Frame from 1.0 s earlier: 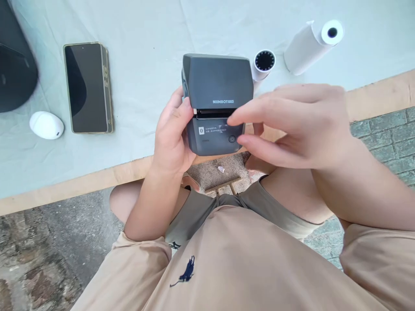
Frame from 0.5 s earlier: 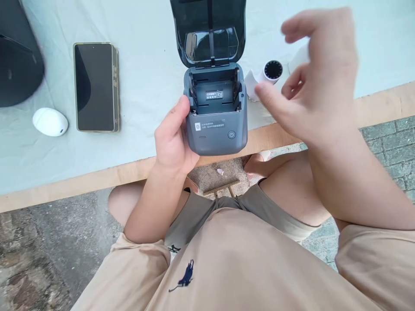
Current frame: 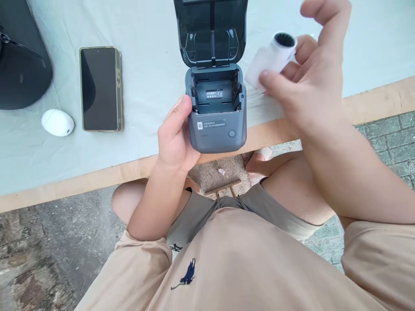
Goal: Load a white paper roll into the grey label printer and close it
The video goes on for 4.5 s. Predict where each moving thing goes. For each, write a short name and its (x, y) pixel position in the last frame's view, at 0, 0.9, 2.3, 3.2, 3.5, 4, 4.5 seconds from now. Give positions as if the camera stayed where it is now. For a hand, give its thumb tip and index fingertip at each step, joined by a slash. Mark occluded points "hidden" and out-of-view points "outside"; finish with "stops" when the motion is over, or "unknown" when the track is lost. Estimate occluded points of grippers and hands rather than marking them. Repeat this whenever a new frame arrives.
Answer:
grey label printer: (216, 104) (220, 108) (224, 106) (223, 113) (222, 112) (224, 113) (229, 111)
small white label roll with black core: (276, 57) (228, 93) (226, 112) (227, 141) (228, 139) (230, 140) (232, 139)
left hand: (182, 89)/(208, 94) (208, 99)/(213, 92) (224, 130)/(204, 83) (215, 107)/(213, 93) (216, 105)/(217, 91) (192, 90)/(212, 94) (193, 87)/(216, 89)
right hand: (265, 81)/(285, 23) (242, 104)/(227, 88) (263, 70)/(247, 44) (227, 116)/(225, 70) (228, 113)/(223, 74) (231, 113)/(226, 75) (237, 128)/(235, 58)

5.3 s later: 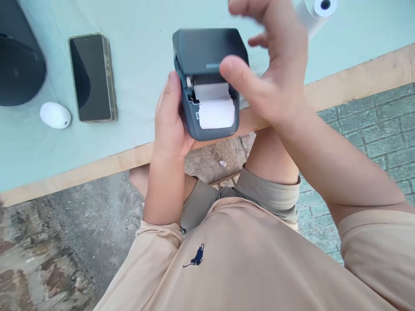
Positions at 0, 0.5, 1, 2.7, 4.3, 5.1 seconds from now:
small white label roll with black core: (213, 99) (213, 90) (293, 39) (240, 52) (240, 52) hidden
thick white paper roll: (316, 14) (316, 14) (316, 14) hidden (217, 106) (222, 123)
left hand: (170, 59)/(204, 68) (186, 72)/(198, 70) (176, 65)/(195, 68) (181, 74)/(194, 64) (210, 132)/(188, 60) (219, 127)/(181, 52)
right hand: (221, 55)/(223, 19) (215, 74)/(217, 66) (327, 6)/(282, 12) unknown

